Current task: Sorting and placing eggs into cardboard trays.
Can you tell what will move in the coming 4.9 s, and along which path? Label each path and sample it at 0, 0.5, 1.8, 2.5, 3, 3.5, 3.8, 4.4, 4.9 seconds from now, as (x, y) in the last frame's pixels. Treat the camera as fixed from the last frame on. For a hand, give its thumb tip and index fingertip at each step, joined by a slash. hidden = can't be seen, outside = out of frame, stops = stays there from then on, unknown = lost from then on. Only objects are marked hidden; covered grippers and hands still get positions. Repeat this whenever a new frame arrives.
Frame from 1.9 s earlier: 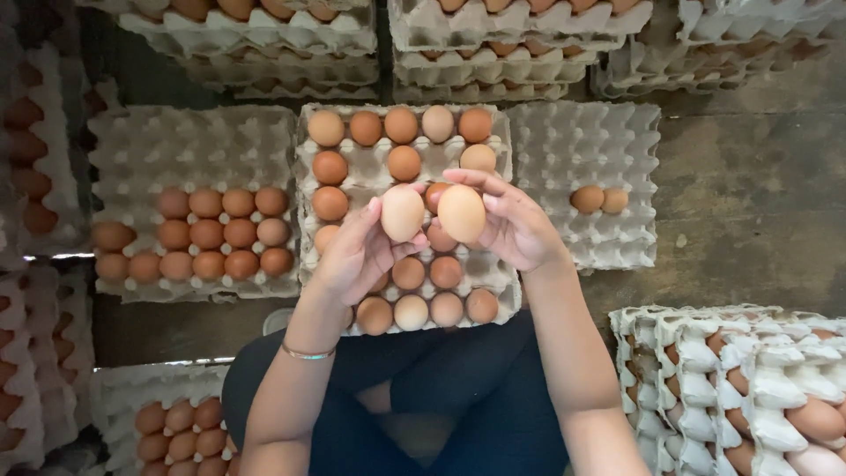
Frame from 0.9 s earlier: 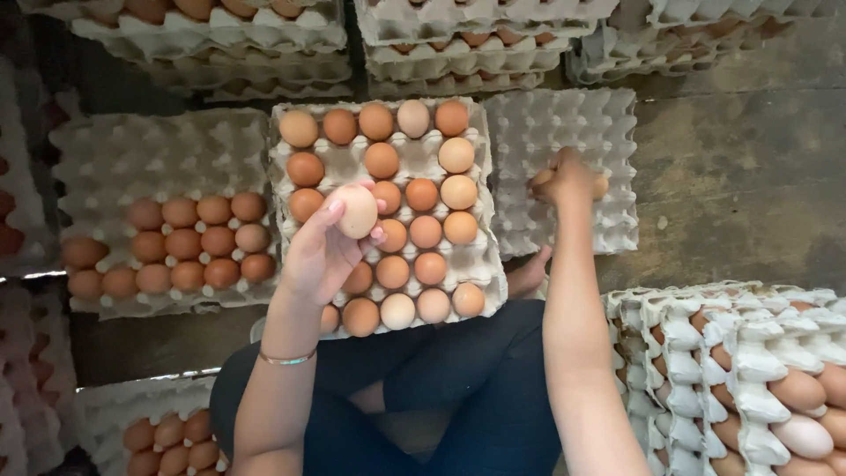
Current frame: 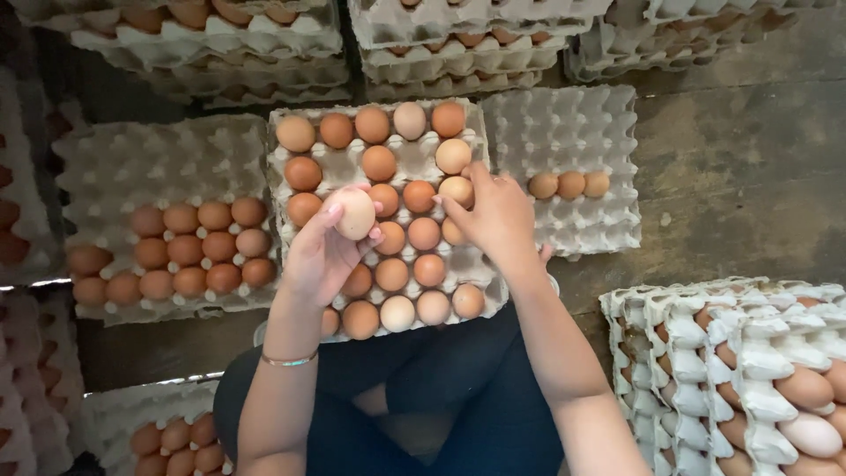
pale beige egg: (350, 213) (354, 214) (331, 197) (364, 256) (293, 363) (295, 370) (293, 371) (297, 376) (295, 359)
light tan egg: (456, 193) (467, 185) (572, 205) (590, 198) stops
tan egg: (360, 319) (360, 319) (360, 319) (360, 319) (360, 319) (361, 319) (391, 349) (619, 252) (609, 187)
left hand: (334, 203)/(367, 180) (336, 204)/(369, 181) (306, 181)/(343, 165) (339, 265)/(372, 227) (280, 371)/(290, 340) (278, 385)/(301, 332) (275, 389)/(299, 332) (284, 396)/(301, 340) (282, 377)/(296, 321)
right hand: (441, 204)/(467, 183) (474, 209)/(475, 150) (561, 219)/(581, 192) (540, 240)/(551, 214) (412, 354)/(410, 330) (370, 328)/(355, 306) (384, 376)/(417, 324) (636, 270)/(650, 239) (600, 197)/(623, 176)

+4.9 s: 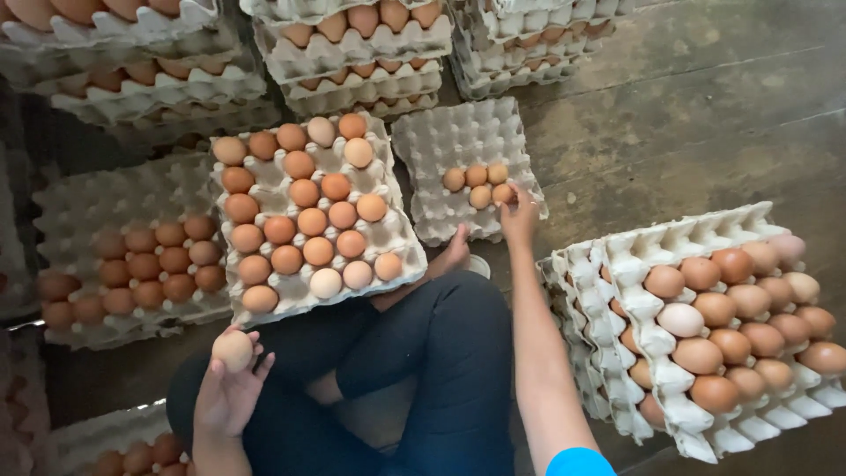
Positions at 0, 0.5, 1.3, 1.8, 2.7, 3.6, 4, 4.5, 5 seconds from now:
pale beige egg: (233, 350) (234, 347) (291, 333) (243, 346) (247, 342) (253, 339) (353, 328) (420, 307) (525, 203)
pale tan egg: (358, 152) (358, 152) (361, 150) (384, 166) (468, 197) stops
left hand: (217, 360)/(236, 323) (220, 355)/(236, 320) (311, 334)/(285, 307) (252, 349)/(238, 323) (260, 343)/(245, 319) (259, 346)/(247, 316) (368, 345)/(353, 300) (379, 325)/(355, 291) (248, 292)/(218, 273)
right hand: (500, 204)/(509, 183) (501, 207)/(507, 183) (357, 160)/(369, 135) (384, 179)/(398, 153) (464, 209)/(467, 183) (463, 207)/(473, 180) (410, 308)/(400, 297) (420, 326)/(426, 277) (522, 208)/(537, 193)

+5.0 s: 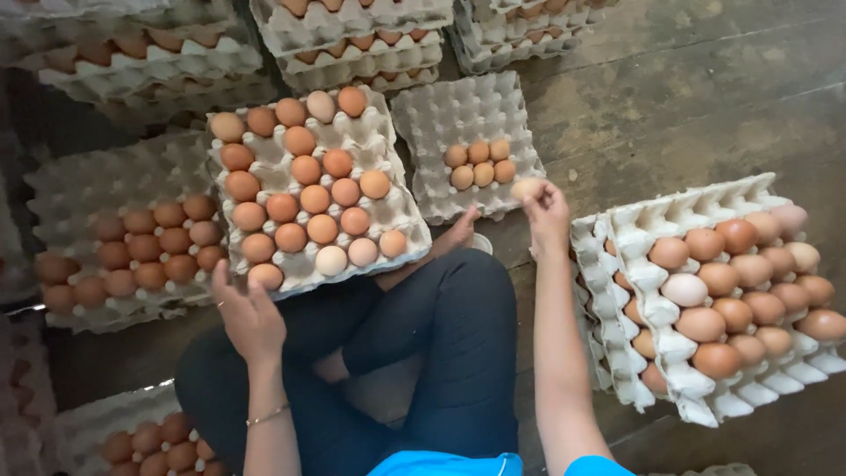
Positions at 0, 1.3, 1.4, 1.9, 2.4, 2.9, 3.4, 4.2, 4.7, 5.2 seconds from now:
pale beige egg: (526, 190) (530, 169) stops
brown egg: (299, 140) (299, 140) (299, 140) (299, 140) (299, 140) (296, 139) (300, 205) (460, 214) hidden hidden
left hand: (253, 279)/(222, 261) (283, 275)/(242, 268) (283, 277)/(244, 272) (284, 278)/(245, 278) (280, 278)/(239, 269) (278, 280)/(238, 272) (277, 282)/(239, 272) (277, 282)/(241, 272) (293, 283)/(253, 270) (296, 281)/(255, 269)
right hand: (523, 196)/(537, 181) (447, 167)/(456, 145) (414, 164)/(414, 144) (311, 160)/(312, 140) (315, 167)/(321, 142) (284, 150)/(296, 125) (312, 200)/(293, 175) (458, 190)/(467, 194) (394, 200)/(379, 172) (383, 202)/(380, 166)

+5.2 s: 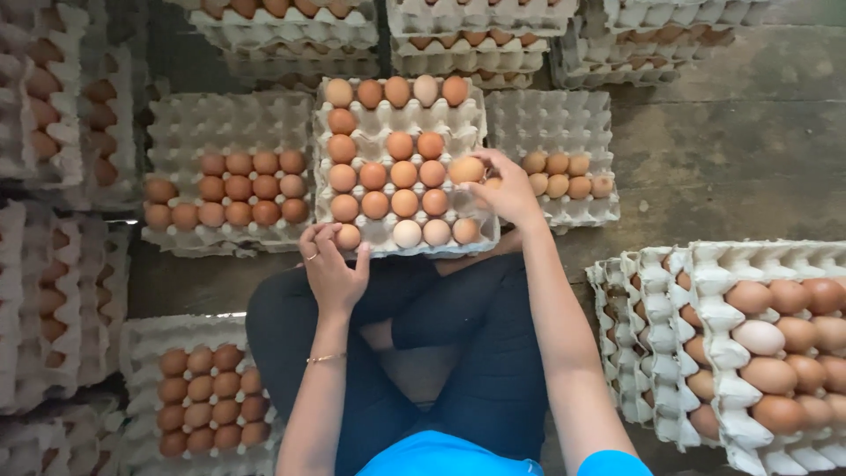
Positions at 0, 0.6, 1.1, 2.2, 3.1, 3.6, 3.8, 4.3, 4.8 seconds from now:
brown egg: hidden hidden hidden (625, 147) (514, 166) stops
tan egg: (467, 171) (545, 170) (598, 161) (596, 168) stops
left hand: (371, 246)/(339, 226) (370, 246)/(340, 227) (370, 245)/(340, 223) (372, 239)/(344, 220) (375, 246)/(346, 226) (375, 249)/(350, 229) (373, 250)/(348, 231) (371, 253)/(347, 237) (371, 255)/(346, 241)
right hand: (465, 189)/(469, 154) (540, 180)/(554, 155) (596, 171)/(605, 154) (632, 135)/(636, 140) (511, 174)/(521, 148) (453, 258)/(442, 227) (463, 250)/(447, 220) (463, 243)/(459, 221) (480, 249)/(483, 215)

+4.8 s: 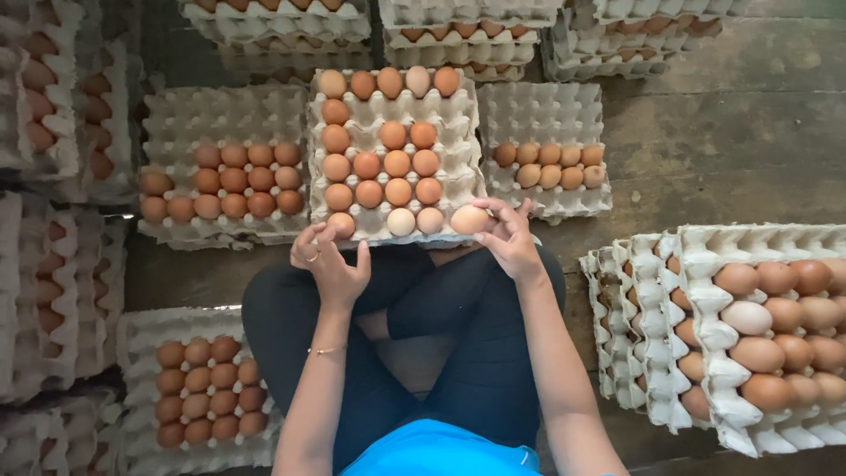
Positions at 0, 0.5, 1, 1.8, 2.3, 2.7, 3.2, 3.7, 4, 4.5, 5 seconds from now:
light brown egg: (469, 219) (392, 253) (371, 262) (176, 151) (187, 156) stops
light brown egg: (341, 225) (341, 225) (341, 225) (341, 225) (341, 225) (341, 225) (341, 227) (353, 246) (359, 261) hidden hidden
pale pinkish egg: (430, 221) (430, 221) (430, 221) (430, 221) (430, 221) (430, 221) (430, 224) (479, 210) (488, 211) (391, 242) (223, 195)
left hand: (367, 242)/(342, 228) (372, 253)/(381, 232) (385, 278)/(360, 246) (190, 159)/(169, 142) (186, 166)/(172, 150) (337, 216)/(303, 188) (354, 230)/(326, 219) (325, 244)/(345, 215) (340, 239)/(353, 243) (382, 259)/(377, 234) (233, 206)/(207, 196)
right hand: (475, 234)/(477, 201) (407, 262)/(393, 224) (382, 245)/(370, 243) (462, 208)/(455, 197) (462, 209)/(454, 199) (438, 210)/(444, 206) (419, 239)/(428, 212) (498, 207)/(477, 208) (505, 211)/(499, 196) (417, 227)/(401, 221) (382, 242)/(382, 220)

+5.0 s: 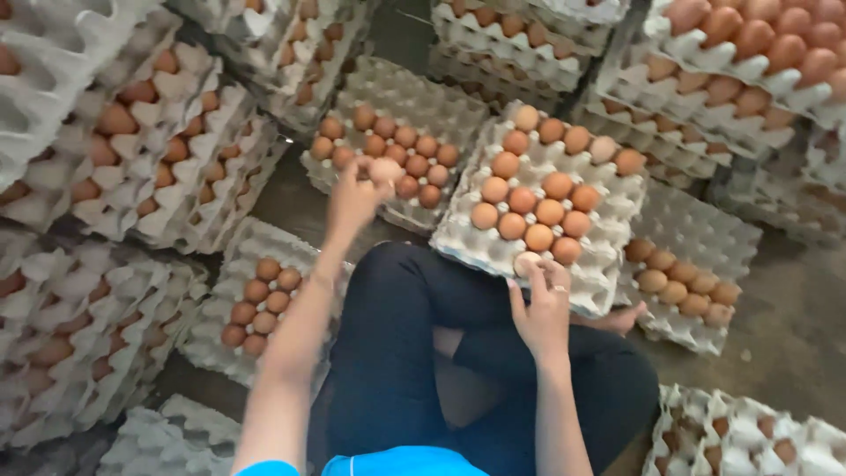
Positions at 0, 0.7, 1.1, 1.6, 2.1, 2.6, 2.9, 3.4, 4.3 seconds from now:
light brown egg: hidden hidden (264, 254) (238, 380) (255, 387) (257, 382) (255, 383) (241, 377) (214, 366)
pale pinkish egg: (385, 172) (354, 145) (364, 135) stops
cream white egg: (526, 263) (529, 269) (527, 269) (528, 268) (529, 273) (545, 270) (549, 272) (545, 278) (545, 280)
brown egg: (255, 344) (255, 344) (255, 344) (255, 344) (255, 344) (255, 344) (255, 344) (252, 347) (237, 374)
left hand: (391, 186)/(372, 167) (353, 141)/(343, 140) (253, 249)/(263, 244) (255, 378)/(230, 372) (271, 392)/(250, 381) (270, 395)/(255, 382) (270, 388)/(244, 380) (262, 350)/(240, 349) (228, 371)/(209, 354)
right hand: (510, 282)/(522, 264) (523, 284)/(535, 255) (522, 287)/(531, 258) (520, 283)/(533, 259) (520, 286)/(534, 264) (535, 283)/(553, 263) (542, 286)/(558, 263) (542, 291)/(555, 266) (542, 290)/(552, 268)

